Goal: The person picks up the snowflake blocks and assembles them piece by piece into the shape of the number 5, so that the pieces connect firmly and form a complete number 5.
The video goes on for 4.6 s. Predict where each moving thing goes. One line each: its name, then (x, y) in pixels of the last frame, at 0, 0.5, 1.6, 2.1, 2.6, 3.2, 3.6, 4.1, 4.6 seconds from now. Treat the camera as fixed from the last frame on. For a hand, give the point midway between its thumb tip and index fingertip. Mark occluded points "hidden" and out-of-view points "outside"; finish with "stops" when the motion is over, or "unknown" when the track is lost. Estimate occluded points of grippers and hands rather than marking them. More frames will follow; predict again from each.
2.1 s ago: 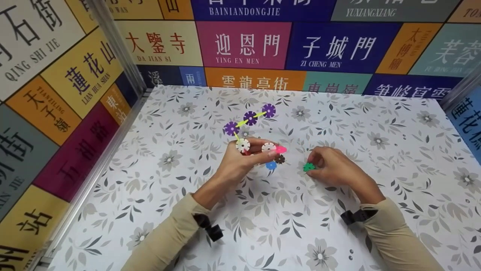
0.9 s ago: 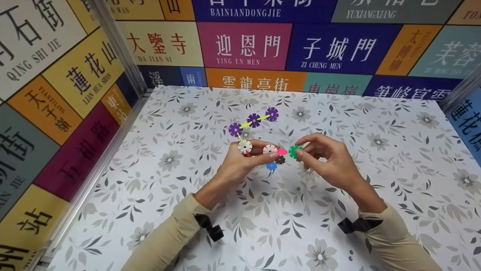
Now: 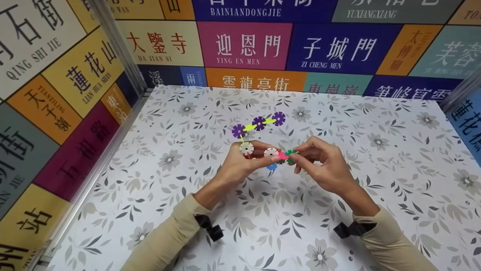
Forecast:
multicolored snowflake block assembly: (248, 146) (244, 142) (241, 139) (241, 137) (239, 136) (236, 135) (238, 135) (237, 134) (235, 132)
green snowflake block: (291, 156) (286, 156) (284, 146) (285, 148) (284, 147) (280, 144) (281, 146) (279, 144) (278, 149)
left hand: (282, 150) (278, 144) (272, 142) (272, 140) (270, 138) (267, 136) stops
right hand: (298, 152) (297, 152) (288, 161) (287, 165) (288, 158) (288, 154) (288, 154) (288, 154) (286, 158)

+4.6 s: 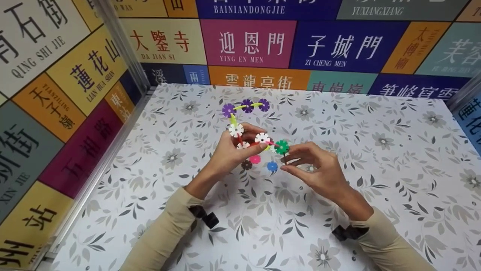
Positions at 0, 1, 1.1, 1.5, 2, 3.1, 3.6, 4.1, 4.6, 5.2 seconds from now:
green snowflake block: (281, 148) (282, 169) (283, 165) (280, 152) (280, 146) (281, 151) (281, 162) (281, 164) (284, 161) (280, 160)
brown snowflake block: (285, 160) (276, 175) (276, 171) (285, 161) (286, 156) (286, 164) (285, 176) (285, 177) (285, 173) (281, 173)
left hand: (269, 136) (273, 150) (274, 149) (269, 136) (266, 132) (267, 138) (268, 146) (270, 147) (271, 144) (259, 123)
right hand: (290, 157) (285, 168) (286, 165) (292, 156) (296, 157) (292, 159) (288, 167) (288, 170) (290, 166) (287, 165)

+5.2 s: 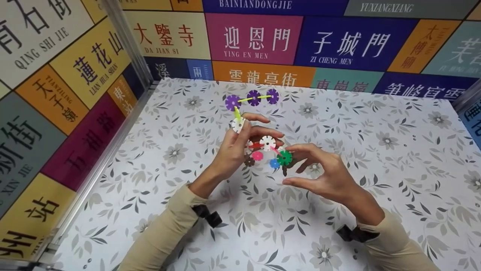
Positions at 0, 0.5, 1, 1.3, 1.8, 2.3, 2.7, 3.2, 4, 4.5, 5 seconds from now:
multicolored snowflake block assembly: (238, 125) (237, 125) (236, 124) (237, 124) (238, 125) (238, 125) (242, 128) (246, 132) (248, 134) (246, 130) (232, 121)
green snowflake block: (284, 157) (276, 160) (276, 160) (276, 161) (277, 163) (277, 163) (280, 163) (287, 158) (289, 158) (290, 153) (281, 139)
brown snowflake block: (285, 170) (274, 170) (275, 171) (276, 172) (276, 174) (276, 175) (281, 174) (290, 170) (293, 169) (294, 165) (286, 151)
white snowflake block: hidden (280, 146) (280, 146) (277, 150) (282, 151) (281, 154) (282, 157) (291, 155) (291, 156) (295, 152) (301, 151)
left hand: (264, 119) (261, 120) (258, 119) (258, 118) (260, 119) (260, 119) (267, 123) (264, 125) (270, 127) (278, 130) (266, 119)
right hand: (291, 162) (295, 138) (285, 144) (283, 147) (288, 147) (288, 157) (289, 158) (295, 154) (296, 156) (300, 150) (304, 140)

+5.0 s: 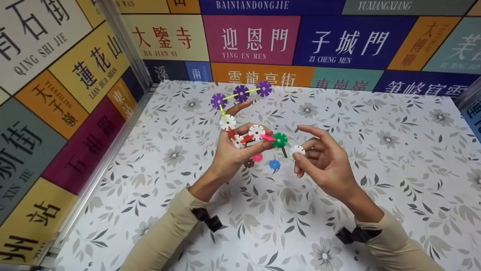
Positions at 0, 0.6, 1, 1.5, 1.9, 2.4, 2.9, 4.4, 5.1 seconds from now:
multicolored snowflake block assembly: (229, 123) (228, 122) (230, 122) (231, 123) (231, 123) (235, 125) (233, 124) (240, 128) (242, 129)
green snowflake block: (279, 140) (278, 139) (278, 140) (279, 142) (279, 141) (282, 147) (280, 145) (286, 150) (286, 151)
brown snowflake block: (284, 152) (283, 151) (284, 153) (285, 156) (285, 157) (288, 160) (284, 159) (288, 164) (289, 165)
white snowflake block: (298, 152) (292, 160) (292, 161) (291, 165) (291, 166) (293, 168) (286, 172) (289, 177) (290, 177)
left hand: (264, 121) (263, 119) (265, 121) (267, 124) (267, 124) (271, 128) (269, 126) (276, 132) (277, 133)
right hand: (302, 140) (295, 149) (293, 150) (288, 156) (289, 157) (289, 160) (286, 163) (288, 166) (290, 169)

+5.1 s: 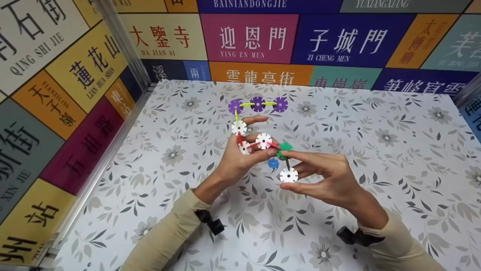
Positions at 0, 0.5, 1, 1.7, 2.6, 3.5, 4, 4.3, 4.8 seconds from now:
multicolored snowflake block assembly: (240, 128) (240, 128) (243, 130) (231, 126) (232, 161) (222, 178) (217, 177) (221, 180) (229, 183)
green snowflake block: (284, 150) (283, 150) (285, 154) (279, 141) (293, 138) (273, 153) (269, 151) (273, 155) (273, 153)
brown snowflake block: (288, 164) (286, 164) (287, 168) (284, 154) (304, 146) (284, 154) stops
white snowflake block: (289, 176) (288, 177) (288, 181) (289, 166) (308, 156) (290, 160) (291, 156) stops
left hand: (275, 132) (275, 132) (278, 136) (269, 128) (281, 147) (285, 152) (281, 150) (285, 154) (287, 153)
right hand: (289, 168) (288, 169) (289, 173) (292, 161) (313, 148) (295, 154) (298, 151) stops

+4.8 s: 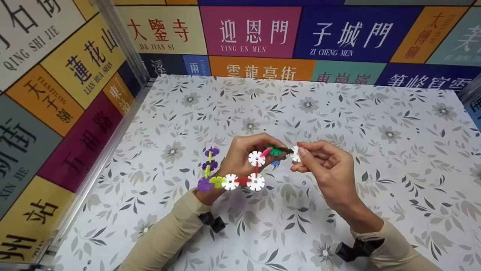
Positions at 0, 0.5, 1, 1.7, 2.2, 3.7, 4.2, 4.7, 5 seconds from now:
multicolored snowflake block assembly: (230, 181) (227, 177) (222, 168) (222, 167) (223, 167) (221, 170) stops
green snowflake block: (274, 151) (273, 148) (269, 145) (268, 146) (269, 146) (263, 141) stops
brown snowflake block: (287, 151) (286, 148) (281, 144) (280, 143) (279, 144) (274, 138) stops
white snowflake block: (297, 154) (295, 152) (290, 149) (289, 149) (288, 149) (283, 143) (282, 140) stops
brown snowflake block: hidden hidden hidden hidden hidden (277, 158) (290, 147) stops
left hand: (289, 150) (288, 148) (284, 144) (282, 144) (281, 145) (281, 139) stops
right hand: (304, 146) (301, 145) (293, 143) (264, 155) (265, 162) (283, 159) (296, 149) stops

